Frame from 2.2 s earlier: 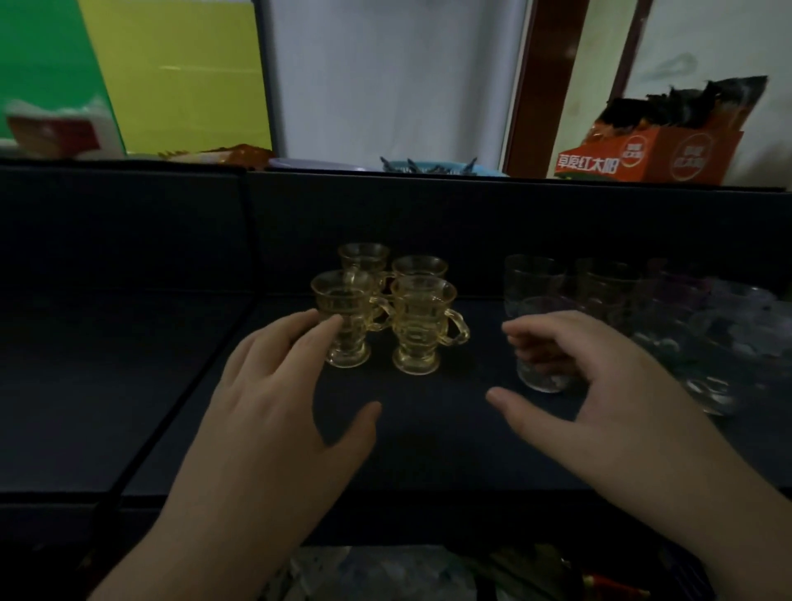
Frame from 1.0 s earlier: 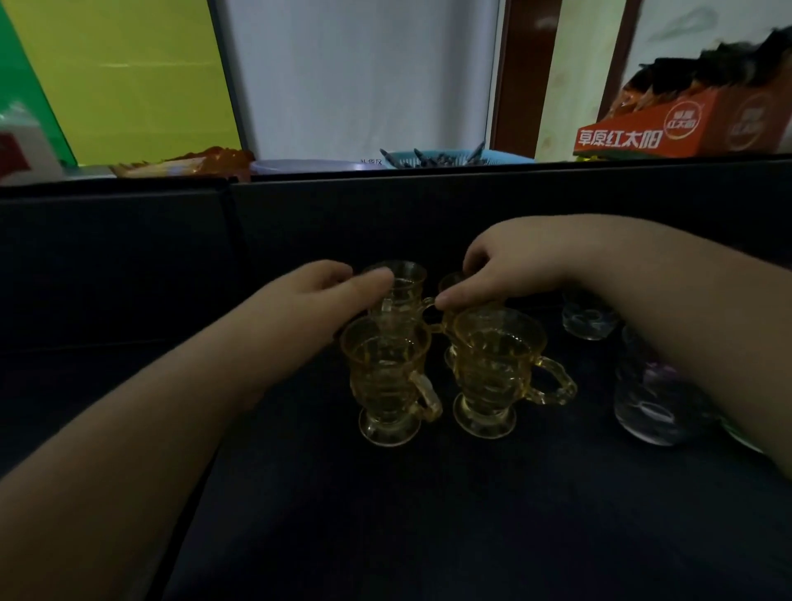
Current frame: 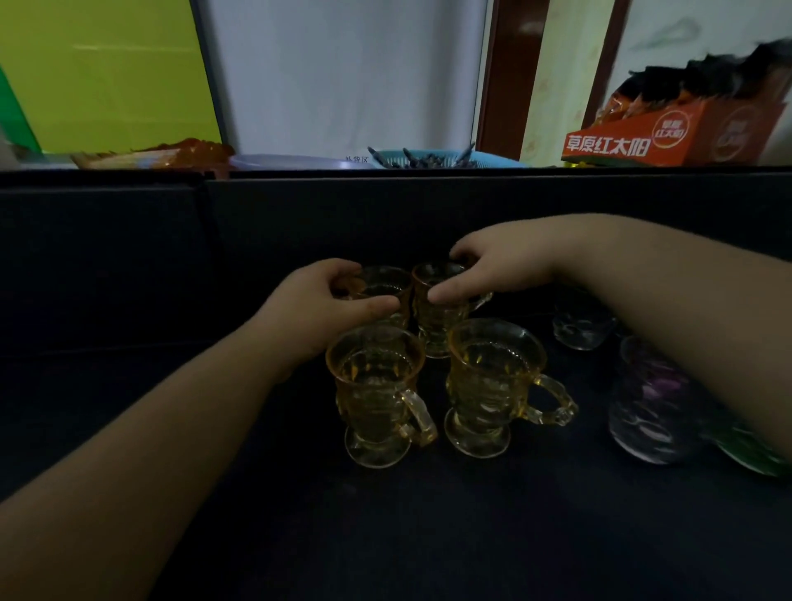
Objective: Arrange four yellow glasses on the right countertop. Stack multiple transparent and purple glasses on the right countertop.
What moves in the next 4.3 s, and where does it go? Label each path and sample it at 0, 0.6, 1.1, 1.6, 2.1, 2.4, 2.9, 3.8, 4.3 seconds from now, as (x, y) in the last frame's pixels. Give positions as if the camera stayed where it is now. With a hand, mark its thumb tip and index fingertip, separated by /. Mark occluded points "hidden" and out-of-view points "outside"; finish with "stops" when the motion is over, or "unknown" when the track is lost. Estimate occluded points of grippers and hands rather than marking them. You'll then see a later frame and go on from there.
yellow glass mug with handle: (376, 394) (376, 394) (376, 394) (384, 374) (385, 353) (386, 350) (381, 350) (437, 347) (437, 347)
yellow glass mug with handle: (489, 388) (489, 388) (489, 388) (478, 378) (454, 348) (452, 346) (454, 348) (556, 339) (556, 339)
yellow glass mug with handle: (380, 297) (371, 293) (371, 278) stops
yellow glass mug with handle: (439, 306) (432, 302) (435, 284) stops
clear textured tumbler: (660, 404) (660, 404) (660, 404) (660, 404) (660, 404) (660, 404) (660, 404) (660, 404) (690, 394)
left hand: (400, 299)/(366, 260) (373, 298)/(346, 254) (337, 264)/(305, 228) (429, 390)/(394, 296) (406, 351)/(408, 306) (408, 346)/(384, 289) (401, 356)/(350, 279) (776, 435)/(631, 316) outside/(618, 321)
right hand: (430, 295)/(442, 261) (420, 285)/(436, 256) (469, 261)/(475, 231) (465, 380)/(483, 281) (445, 343)/(477, 276) (446, 340)/(478, 276) (452, 348)/(494, 264) outside outside

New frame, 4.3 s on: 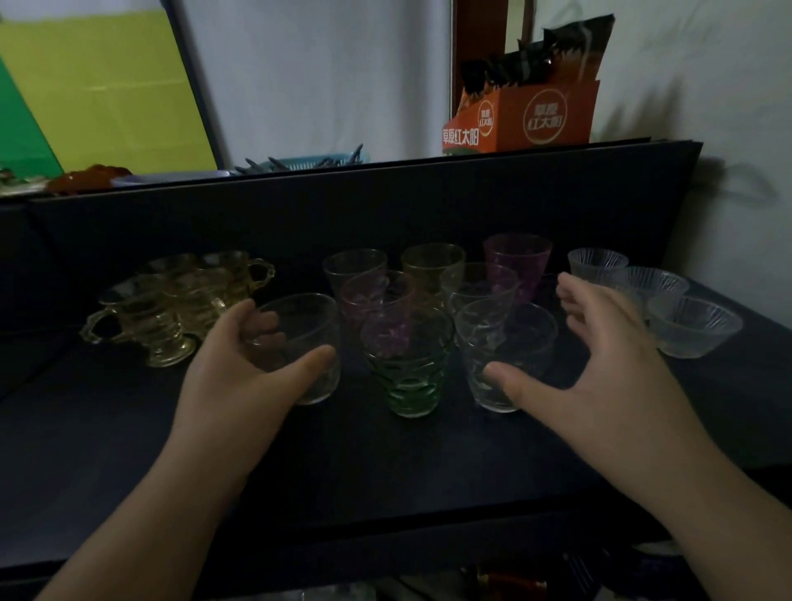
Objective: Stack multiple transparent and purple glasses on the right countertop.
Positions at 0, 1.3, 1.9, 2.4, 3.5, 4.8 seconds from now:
clear textured tumbler: (301, 347) (351, 230) (335, 270) (324, 267) stops
clear textured tumbler: (504, 353) (496, 240) (475, 295) stops
green textured tumbler: (410, 362) (410, 362) (410, 362) (410, 362) (364, 245) (377, 289)
purple tumbler: (515, 265) (515, 265) (515, 265) (515, 265) (506, 267) (423, 241)
left hand: (336, 356)/(261, 291) (379, 233)/(318, 190) (359, 261)/(303, 234) (400, 305)/(322, 247) (399, 229)/(319, 197) (416, 307)/(338, 247)
right hand: (487, 378)/(551, 269) (477, 248)/(509, 215) (450, 298)/(478, 267) (495, 320)/(537, 258) (478, 269)/(520, 255) (404, 254)/(436, 207)

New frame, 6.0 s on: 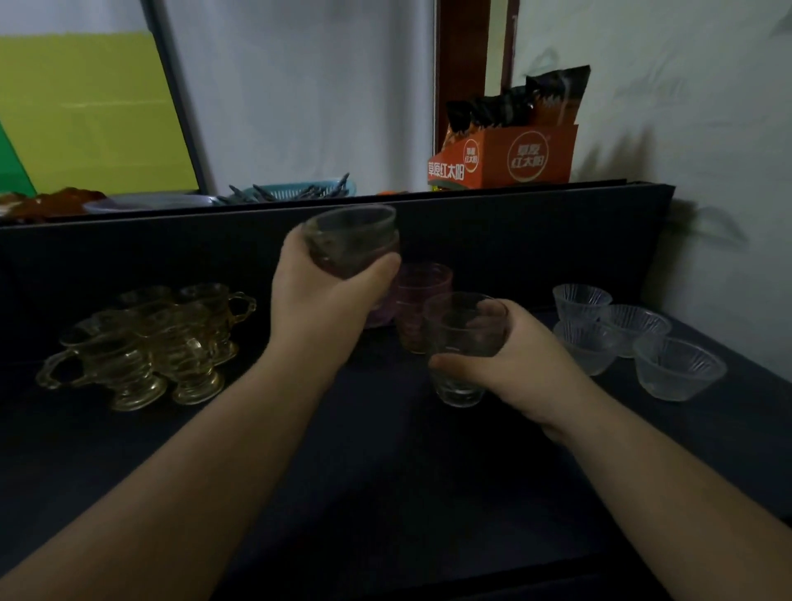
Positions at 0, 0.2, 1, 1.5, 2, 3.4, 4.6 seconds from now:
clear textured tumbler: (463, 340) (470, 340) (505, 317) (382, 263) (291, 235) (302, 270) (303, 264)
clear textured tumbler: (460, 369) (467, 369) (501, 348) (383, 296) (297, 260) (306, 287) (305, 283)
green textured tumbler: (354, 245) (392, 211) (417, 263) (411, 258) (404, 252) (405, 261) (369, 257)
purple tumbler: (371, 291) (403, 253) (421, 283) hidden hidden (406, 281) (371, 277)
purple tumbler: (422, 297) (422, 297) (422, 297) hidden hidden (410, 299) (374, 297)
amber tumbler: (418, 331) (418, 331) (418, 331) (418, 331) (418, 331) (406, 328) (377, 321)
left hand: (397, 258)/(343, 224) (432, 223)/(380, 194) (449, 279)/(401, 241) (311, 385)/(265, 308) (297, 404)/(253, 338) (338, 319)/(292, 299) (355, 345)/(275, 296)
right hand: (429, 371)/(460, 312) (440, 367)/(467, 313) (484, 349)/(508, 282) (353, 283)/(379, 233) (252, 235)/(283, 213) (381, 316)/(422, 282) (392, 339)/(426, 285)

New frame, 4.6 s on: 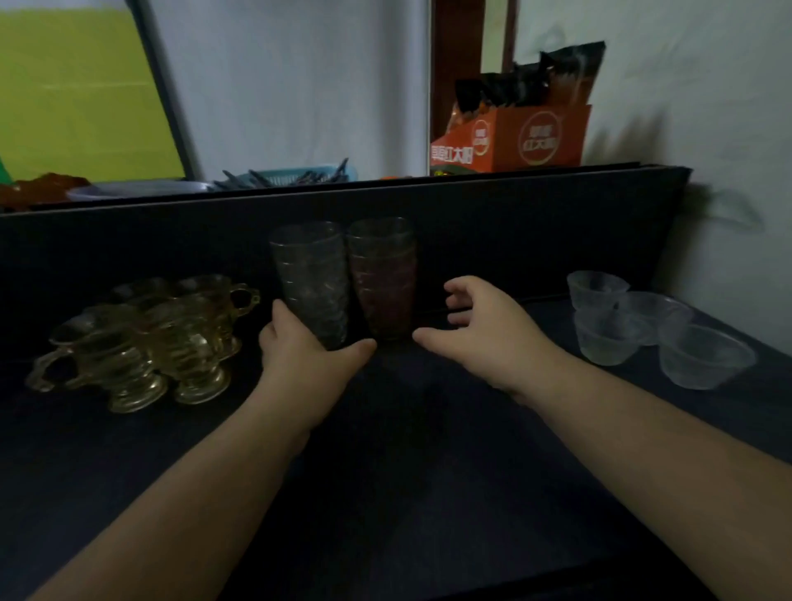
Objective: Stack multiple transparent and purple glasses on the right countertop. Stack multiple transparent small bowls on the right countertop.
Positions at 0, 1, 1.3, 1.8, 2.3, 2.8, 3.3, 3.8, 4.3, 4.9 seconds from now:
small clear ribbed bowl: (608, 337) (611, 328) (592, 282) (601, 270) (569, 281) (505, 287) (467, 291) stops
small clear ribbed bowl: (596, 290) (596, 290) (596, 290) (596, 290) (571, 301) (507, 307) (468, 304) stops
small clear ribbed bowl: (653, 316) (653, 316) (653, 316) (653, 316) (653, 316) (604, 317) (560, 316) (562, 303) (478, 259) (466, 284)
small clear ribbed bowl: (703, 356) (681, 352) (688, 352) (733, 315) (627, 296) (576, 305) (539, 303) (546, 285) (468, 242) (463, 273)
left hand: (371, 338)/(283, 287) (640, 358)/(613, 317) (607, 307)/(592, 280) (638, 282)/(582, 244) (598, 286)/(558, 255) (534, 295)/(495, 280) (494, 295)/(434, 266) (497, 316)/(427, 272) (456, 349)/(414, 300) (412, 340)/(372, 286)
right hand: (411, 332)/(443, 273) (673, 376)/(707, 332) (667, 365)/(700, 345) (743, 326)/(745, 288) (633, 309)/(633, 271) (582, 321)/(579, 267) (535, 324)/(543, 277) (535, 306)/(552, 258) (450, 256)/(476, 225) (450, 294)/(482, 243)

